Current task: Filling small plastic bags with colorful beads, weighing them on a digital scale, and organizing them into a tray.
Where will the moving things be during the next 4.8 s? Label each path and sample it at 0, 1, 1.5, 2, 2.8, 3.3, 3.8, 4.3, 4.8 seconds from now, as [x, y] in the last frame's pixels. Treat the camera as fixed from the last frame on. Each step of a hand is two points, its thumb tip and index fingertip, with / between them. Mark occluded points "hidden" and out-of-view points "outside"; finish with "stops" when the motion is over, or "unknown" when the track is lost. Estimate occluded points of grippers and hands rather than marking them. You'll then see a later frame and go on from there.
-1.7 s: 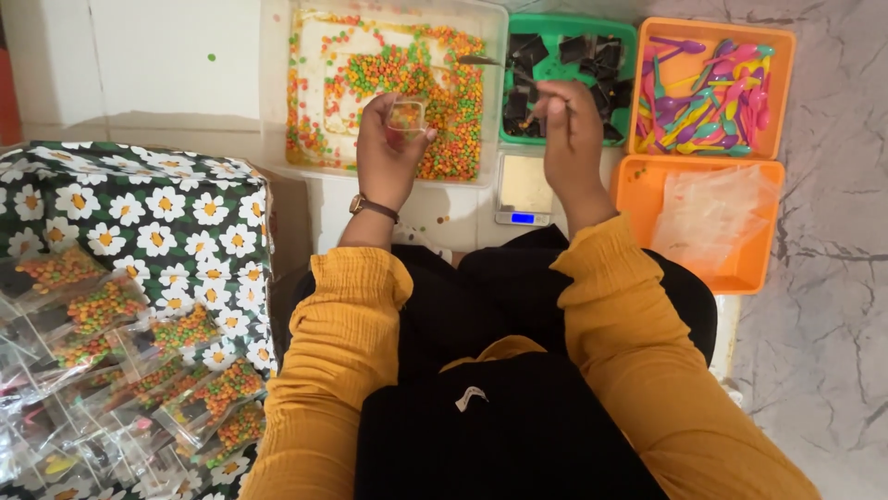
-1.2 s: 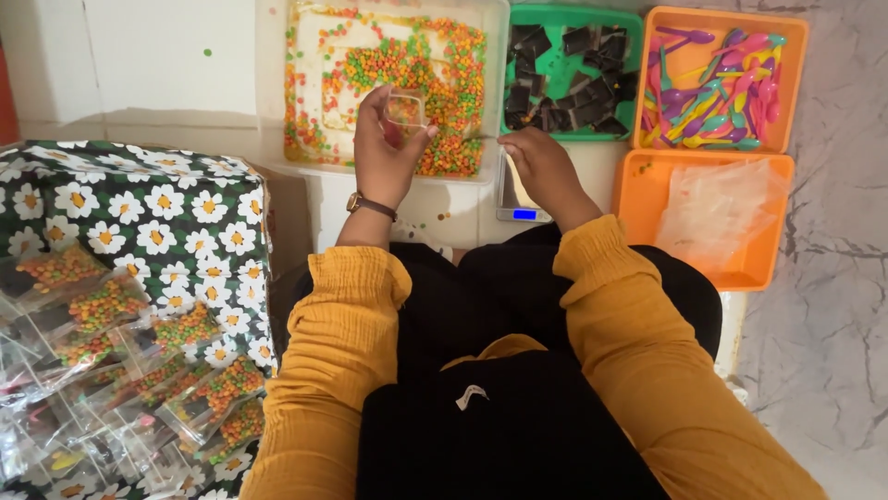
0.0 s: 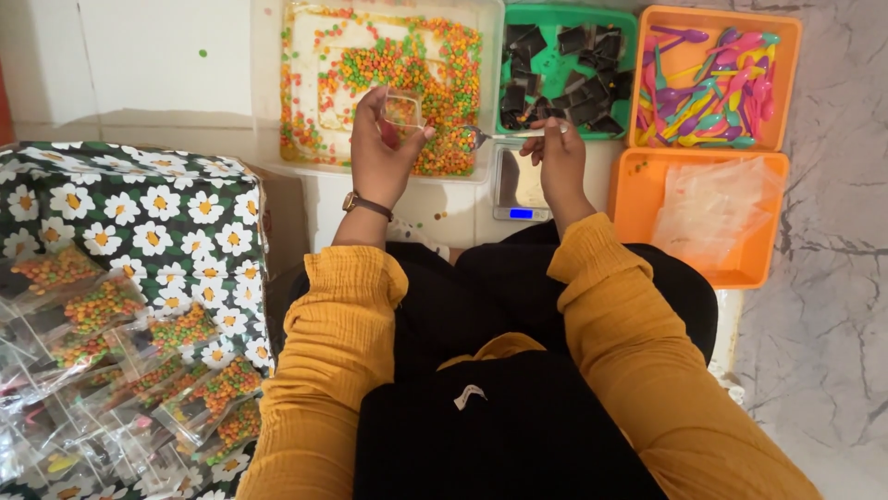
metal spoon: [502, 137] [462, 115] [458, 168] [444, 140] stops
clear zip bag of colorful beads: [401, 114] [413, 127] [404, 156] [430, 198] [562, 173] [522, 159] [522, 159] [522, 159] [543, 179]
left hand: [428, 132]/[384, 90] [435, 149]/[399, 91] [370, 133]/[373, 76] [435, 175]/[471, 137] [441, 210]/[437, 177] [405, 200]/[400, 185] [399, 197]/[394, 184] [407, 200]/[402, 186] [463, 251]/[447, 190]
right hand: [553, 122]/[536, 125] [509, 134]/[502, 125] [475, 196]/[465, 180] [473, 191]/[478, 144] [596, 174]/[605, 168] [566, 165]/[567, 162] [595, 154]/[601, 148] [569, 170]/[573, 168] [559, 192]/[566, 196]

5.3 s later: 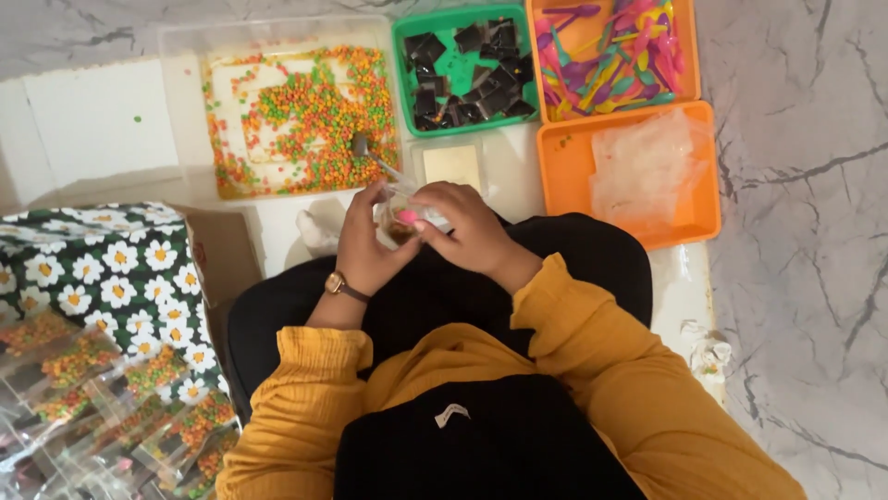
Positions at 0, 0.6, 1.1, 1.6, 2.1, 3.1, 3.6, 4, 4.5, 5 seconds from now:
clear zip bag of colorful beads: [402, 218] [404, 210] [404, 209] [403, 208] [403, 201] [398, 202] [428, 246] [455, 330] [480, 383] [483, 394]
small dark sachet: hidden hidden hidden hidden hidden [483, 110] [475, 213] [493, 332] [516, 398] [526, 433]
left hand: [420, 237]/[382, 180] [425, 221]/[382, 170] [419, 218]/[383, 168] [418, 216]/[383, 167] [418, 212]/[385, 161] [420, 212]/[380, 164] [454, 269]/[419, 210] [484, 364]/[459, 309] [505, 420]/[493, 388] [514, 430]/[496, 404]
right hand: [417, 222]/[411, 203] [517, 93]/[516, 95] [514, 72]/[516, 73] [508, 75]/[511, 75] [507, 89]/[514, 74] [489, 112]/[484, 107] [490, 207]/[489, 193] [501, 325]/[495, 308] [517, 382]/[527, 385] [529, 419]/[532, 420]

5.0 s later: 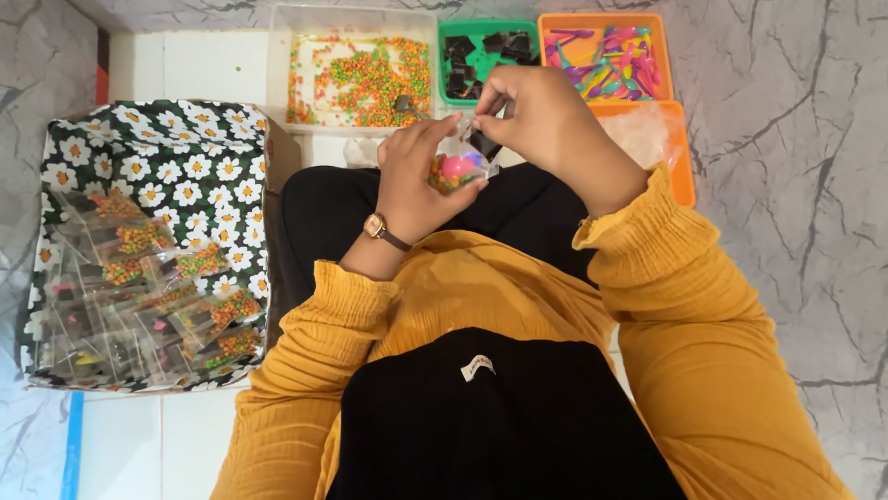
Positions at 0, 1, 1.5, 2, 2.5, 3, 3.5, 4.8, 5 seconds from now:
clear zip bag of colorful beads: [458, 168] [453, 168] [455, 164] [460, 177] [462, 208] [462, 213] [462, 200] [480, 205] [477, 214]
small dark sachet: [483, 142] [453, 159] [451, 159] [467, 171] [470, 197] [469, 205] [465, 195] [476, 200] [469, 205]
left hand: [480, 186]/[460, 116] [477, 188]/[449, 110] [484, 183]/[449, 108] [458, 163]/[452, 129] [464, 183]/[461, 175] [464, 187]/[466, 181] [452, 179]/[454, 174] [449, 186]/[451, 179] [445, 183]/[445, 177]
right hand: [486, 125]/[486, 117] [472, 152]/[456, 147] [483, 155]/[458, 156] [479, 147]/[481, 138] [474, 175]/[471, 171] [479, 184]/[475, 183] [567, 137]/[546, 163] [624, 152]/[549, 183] [491, 228]/[494, 207]

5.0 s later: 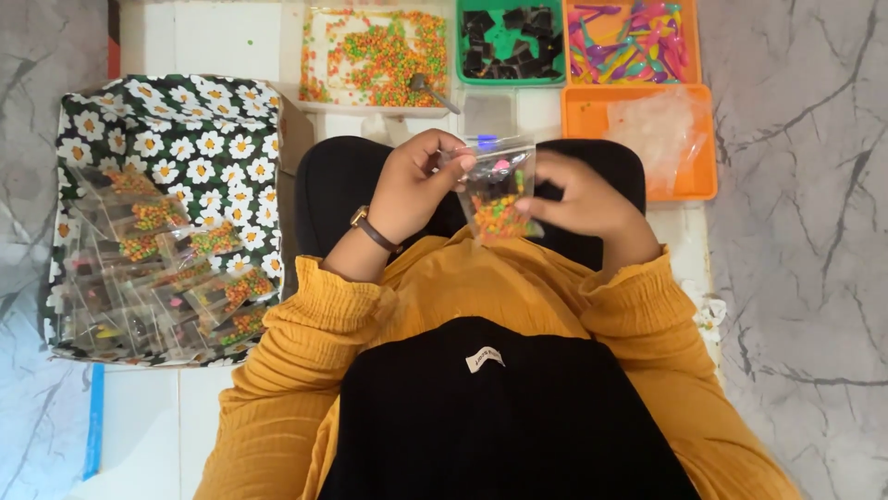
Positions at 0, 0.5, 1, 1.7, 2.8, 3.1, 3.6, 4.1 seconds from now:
clear zip bag of colorful beads: [499, 194] [465, 148] [309, 129] hidden hidden hidden hidden hidden
small dark sachet: [491, 185] [456, 138] [298, 127] hidden hidden hidden hidden hidden
packed bag of colorful beads: [203, 242] [203, 242] [203, 242] [231, 213] [189, 218] stops
left hand: [467, 161]/[468, 154] [420, 125]/[418, 116] [299, 143]/[280, 139] [211, 215]/[205, 239] [265, 240]/[247, 210] [267, 243]/[230, 225] [262, 248]/[228, 222] [270, 234]/[240, 224]
right hand: [513, 210]/[517, 188] [482, 207]/[481, 161] [490, 108]/[475, 85] [548, 75]/[540, 75] [556, 79]/[550, 79] [557, 79]/[551, 79] [551, 78]/[546, 77] [573, 76]/[573, 67]

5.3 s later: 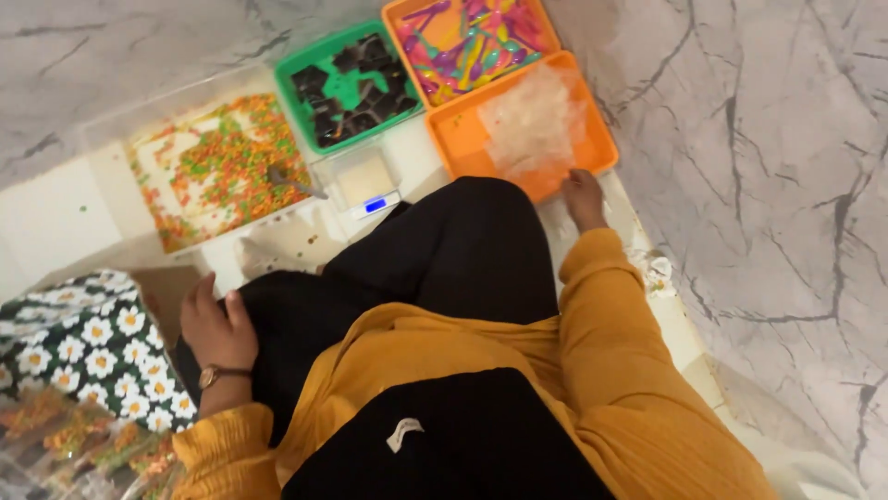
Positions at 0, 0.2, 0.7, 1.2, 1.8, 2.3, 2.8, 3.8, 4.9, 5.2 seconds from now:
clear zip bag: hidden hidden hidden [533, 137] [467, 231] [367, 413] [355, 426] [347, 397] [244, 275] [251, 278]
left hand: [237, 294]/[214, 275] [238, 276]/[214, 259] [236, 274]/[213, 261] [234, 284]/[214, 275] [259, 333]/[257, 313] [332, 417]/[395, 338] [370, 446]/[380, 347] [380, 406]/[336, 366] [232, 288]/[201, 267] [248, 286]/[215, 264]
right hand: [564, 178]/[571, 169] [518, 177]/[537, 140] [515, 155]/[509, 128] [526, 138]/[529, 133] [517, 204]/[524, 180] [400, 367]/[382, 356] [359, 450]/[360, 448] [363, 415]/[350, 418] [419, 113]/[422, 107] [407, 99]/[419, 102]

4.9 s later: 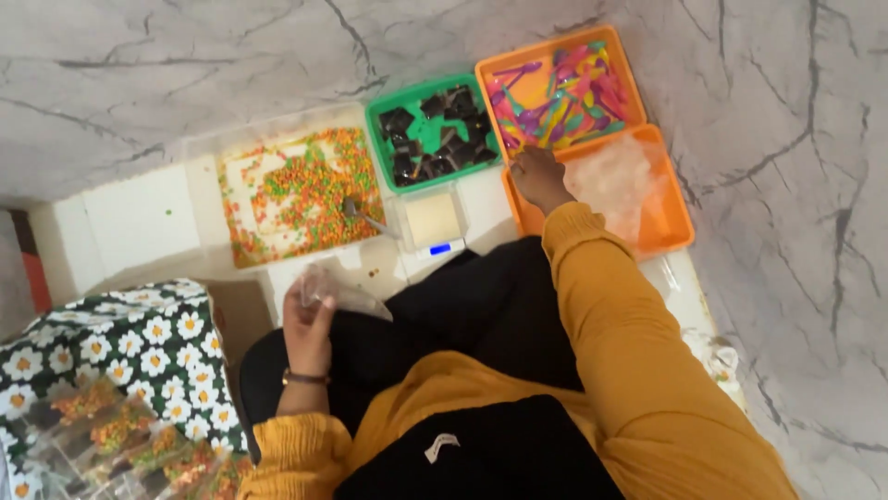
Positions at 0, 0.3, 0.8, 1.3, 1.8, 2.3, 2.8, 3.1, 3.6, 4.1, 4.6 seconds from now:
metal spoon: [368, 218] [368, 218] [368, 218] [368, 218] [368, 218] [368, 218] [368, 218] [368, 218] [368, 218] [387, 205] [323, 155]
clear zip bag: [340, 293] [345, 297] [340, 302] [367, 324] [399, 388] [405, 419] [410, 393] [394, 361] [231, 194] [233, 189] [242, 188]
small pink plastic spoon: hidden hidden hidden [471, 260] [434, 387] [400, 419] [405, 395] [389, 363] [224, 195] [235, 188] [240, 186]
left hand: [329, 304]/[304, 279] [342, 305]/[316, 279] [339, 306]/[313, 281] [394, 342]/[352, 305] [432, 388]/[384, 368] [433, 405]/[394, 397] [429, 383]/[401, 370] [410, 351]/[378, 335] [263, 191]/[191, 185] [269, 189]/[198, 181] [277, 191]/[208, 177]
right hand: [512, 166]/[514, 160] [502, 151]/[511, 153] [530, 139]/[550, 120] [458, 266]/[459, 251] [430, 404]/[426, 374] [425, 440]/[414, 422] [418, 392]/[426, 394] [401, 359]/[419, 360] [424, 257]/[393, 230] [404, 213]/[392, 212] [352, 157]/[339, 149]

